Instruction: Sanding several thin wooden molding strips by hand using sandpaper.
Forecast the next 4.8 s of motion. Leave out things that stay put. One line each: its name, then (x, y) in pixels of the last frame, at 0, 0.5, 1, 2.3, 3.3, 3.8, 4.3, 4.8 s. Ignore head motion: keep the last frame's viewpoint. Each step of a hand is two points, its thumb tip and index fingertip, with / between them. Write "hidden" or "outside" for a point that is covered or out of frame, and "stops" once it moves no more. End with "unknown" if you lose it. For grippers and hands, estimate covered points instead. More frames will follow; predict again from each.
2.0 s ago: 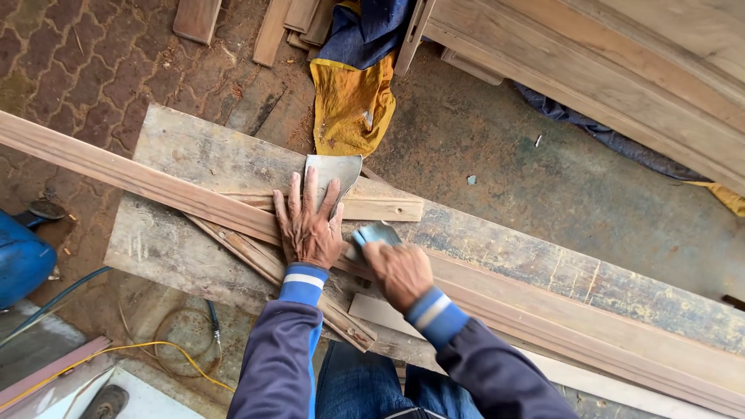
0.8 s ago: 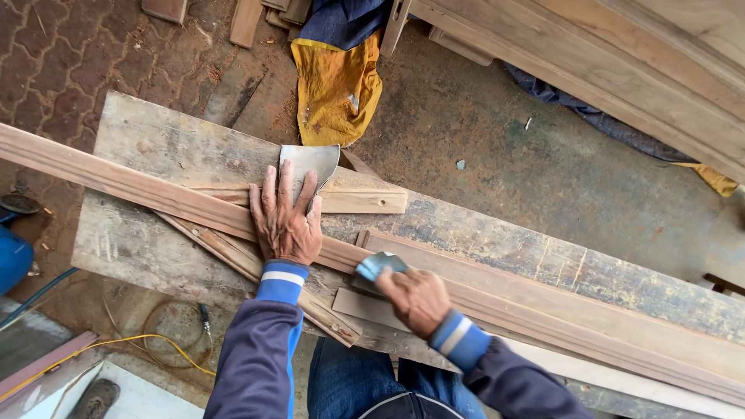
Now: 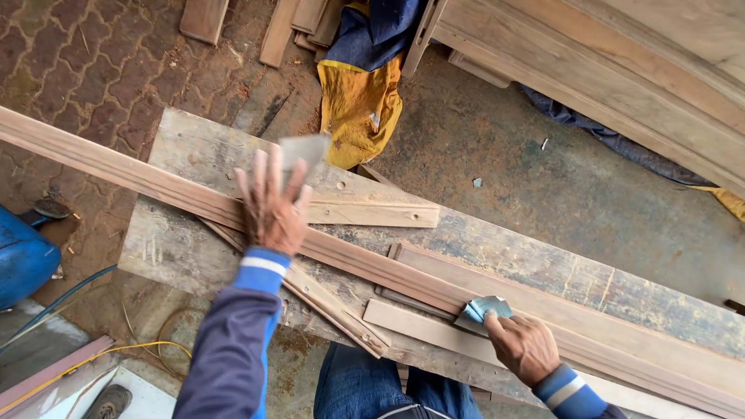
folded blue sandpaper: (484, 312) (397, 274) (368, 259) (453, 287) (395, 264) (364, 254) (338, 237) (527, 308)
grey sandpaper sheet: (303, 158) (299, 157) (296, 154) (289, 150) (286, 150) (283, 152) (279, 147) (291, 167)
long grooved wooden molding strip: (390, 275) (381, 268) (380, 264) (376, 266) (368, 264) (366, 262) (384, 259) (420, 283)
left hand: (307, 189)/(305, 161) (301, 187)/(300, 160) (299, 187)/(295, 159) (293, 184)/(288, 155) (291, 183)/(286, 156) (288, 182)/(285, 155) (284, 180)/(283, 154) (297, 197)/(296, 174)
right hand: (492, 330)/(486, 317) (416, 299)/(405, 277) (390, 278)/(379, 264) (458, 301)/(457, 290) (411, 283)/(402, 268) (379, 275)/(370, 257) (358, 262)/(350, 243) (534, 322)/(536, 317)

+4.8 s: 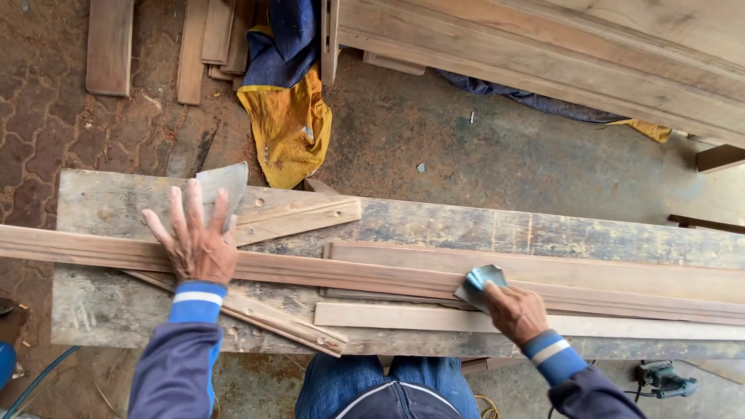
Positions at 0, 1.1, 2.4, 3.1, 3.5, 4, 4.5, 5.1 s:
folded blue sandpaper: (481, 284) (511, 294) (577, 286) (655, 300) (476, 268) (558, 287) (659, 306) (652, 304)
grey sandpaper sheet: (222, 189) (380, 214) (420, 214) (379, 203) (377, 202) (375, 219) (615, 305) (603, 304)
long grooved wooden molding strip: (378, 279) (480, 295) (584, 302) (573, 302) (588, 303) (597, 305) (591, 307) (582, 303)
left hand: (235, 217)/(228, 194) (385, 242)/(383, 218) (411, 246)/(423, 225) (365, 234)/(377, 212) (364, 232)/(380, 214) (360, 242)/(378, 221) (585, 315)/(622, 310) (571, 319)/(613, 310)
right hand: (489, 297)/(490, 291) (525, 317)/(521, 299) (563, 293)/(575, 281) (656, 302)/(653, 287) (477, 284)/(486, 276) (556, 295)/(558, 294) (652, 308)/(653, 317) (645, 305)/(648, 313)

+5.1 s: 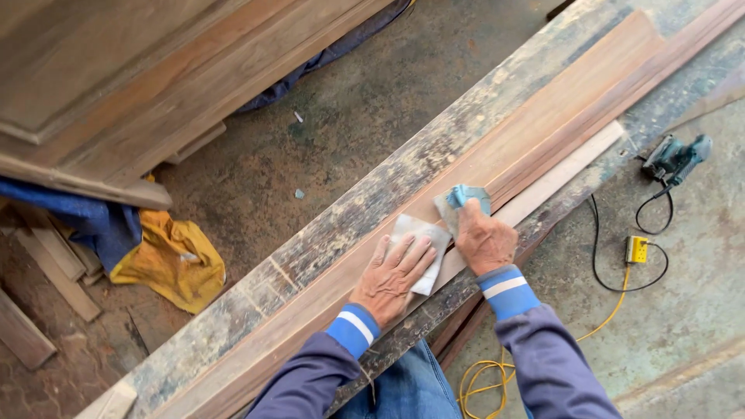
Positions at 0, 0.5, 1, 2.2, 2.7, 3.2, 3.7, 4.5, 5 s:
folded blue sandpaper: (463, 204) (336, 293) (378, 254) (301, 342) (336, 323) (309, 350) (312, 375) (361, 324) (344, 333)
grey sandpaper sheet: (419, 250) (231, 402) (233, 395) (230, 398) (232, 401) (238, 416) outside outside outside
long grooved wooden molding strip: (402, 268) (380, 282) (360, 294) (369, 292) (371, 286) (365, 310) (364, 325) (354, 334) (371, 316)
left hand: (406, 290)/(428, 250) outside/(240, 403) outside/(243, 399) outside/(242, 402) outside/(242, 405) outside/(251, 414) outside stops
right hand: (458, 211)/(469, 214) (345, 314)/(340, 309) (380, 274)/(382, 278) (309, 352)/(304, 334) (360, 314)/(345, 300) (335, 351)/(303, 344) (333, 375)/(301, 372) (385, 321)/(348, 324) (369, 333)/(332, 336)

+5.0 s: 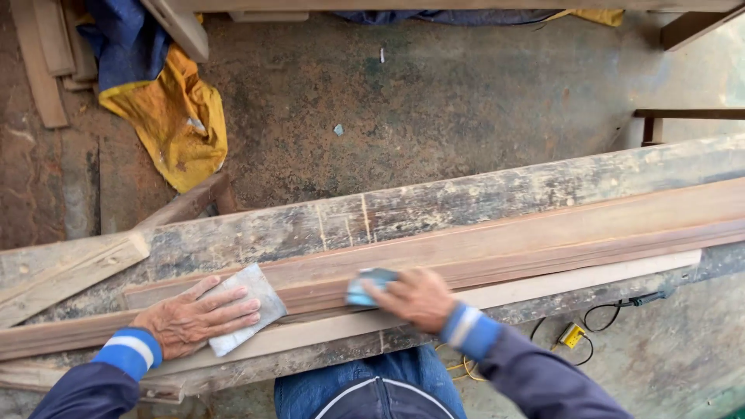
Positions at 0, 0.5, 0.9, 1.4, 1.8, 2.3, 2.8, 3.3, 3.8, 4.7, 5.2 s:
folded blue sandpaper: (372, 286) (526, 265) (483, 265) (406, 260) (308, 273) (300, 277) (258, 286) (272, 286) (287, 288) (141, 295) (95, 302)
grey sandpaper sheet: (244, 307) (473, 274) (188, 277) (193, 283) (187, 283) (184, 280) (183, 278) (182, 276) (128, 281) (64, 253) (7, 240)
long grooved wooden molding strip: (396, 285) (398, 281) (358, 279) (296, 288) (257, 292) (256, 290) (282, 286) (238, 291) (204, 298) (133, 305) (135, 304)
left hand: (217, 332)/(255, 316) (447, 295)/(480, 283) (189, 314)/(206, 278) (196, 318)/(203, 283) (189, 317)/(198, 284) (187, 314)/(196, 283) (185, 313)/(193, 281) (173, 305)/(193, 278) (90, 305)/(99, 268) (59, 281)/(48, 251) (19, 274)/outside
right hand: (393, 299)/(363, 282) (534, 285)/(518, 256) (502, 279)/(484, 259) (418, 274)/(395, 254) (331, 283)/(301, 265) (326, 292)/(290, 270) (281, 301)/(251, 277) (294, 300)/(260, 280) (310, 300)/(280, 279) (168, 309)/(131, 288) (117, 313)/(87, 292)

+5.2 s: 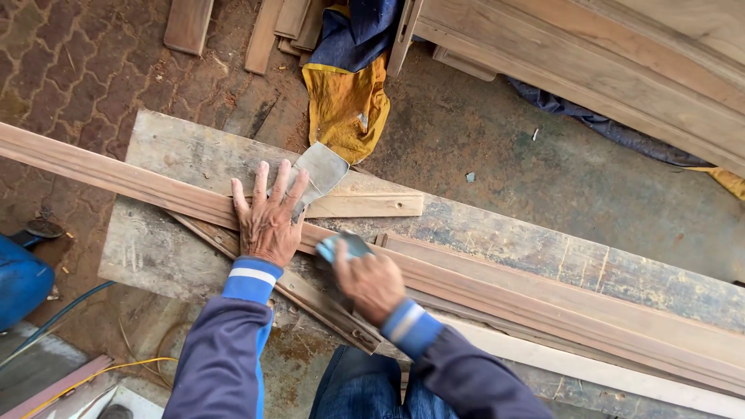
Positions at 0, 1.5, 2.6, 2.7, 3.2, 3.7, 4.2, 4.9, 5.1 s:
folded blue sandpaper: (342, 250) (355, 241) (343, 245) (316, 232) (508, 289) (468, 278) (321, 222) (577, 308) (563, 306)
grey sandpaper sheet: (317, 176) (310, 170) (305, 169) (305, 166) (308, 168) (297, 170) (276, 155) (311, 188) (439, 241)
long grooved wooden molding strip: (390, 265) (389, 265) (380, 261) (381, 260) (397, 265) (397, 265) (383, 254) (444, 280) (468, 284)
left hand: (304, 205)/(306, 170) (298, 207)/(299, 166) (295, 203)/(296, 171) (293, 202)/(295, 171) (296, 202)/(300, 172) (290, 197)/(289, 166) (275, 182)/(268, 148) (303, 216)/(305, 188) (408, 274)/(432, 238)
right hand: (353, 266)/(342, 239) (370, 258)/(357, 233) (354, 262)/(346, 235) (328, 249)/(319, 224) (519, 305)/(506, 277) (482, 297)/(472, 270) (332, 240)/(324, 213) (585, 324)/(578, 299) (568, 321)/(563, 297)

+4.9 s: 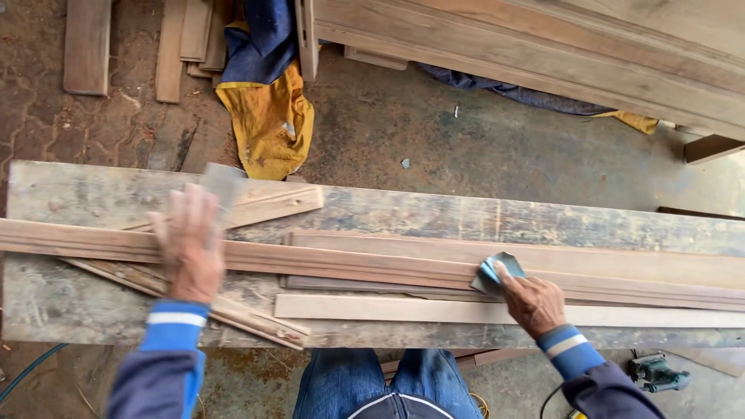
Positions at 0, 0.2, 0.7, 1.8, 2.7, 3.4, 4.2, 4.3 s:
folded blue sandpaper: (497, 272) (486, 273) (454, 266) (562, 292) (450, 260) (411, 267) (448, 275) (396, 267)
grey sandpaper sheet: (220, 196) (363, 230) (359, 231) (356, 233) (348, 231) (308, 233) (264, 226) (262, 224)
long grooved wooden molding strip: (378, 268) (401, 268) (424, 271) (453, 282) (417, 270) (385, 266) (368, 264) (359, 263)
left hand: (218, 224)/(212, 196) (338, 267)/(354, 228) (361, 266)/(353, 230) (363, 266)/(353, 234) (357, 266)/(344, 231) (293, 259)/(295, 229) (257, 244)/(254, 215) (255, 241)/(252, 213)
right hand: (507, 286)/(496, 264) (493, 287)/(484, 265) (466, 295)/(455, 261) (563, 301)/(560, 280) (453, 275)/(454, 259) (420, 284)/(410, 259) (456, 291)/(445, 271) (409, 285)/(396, 264)

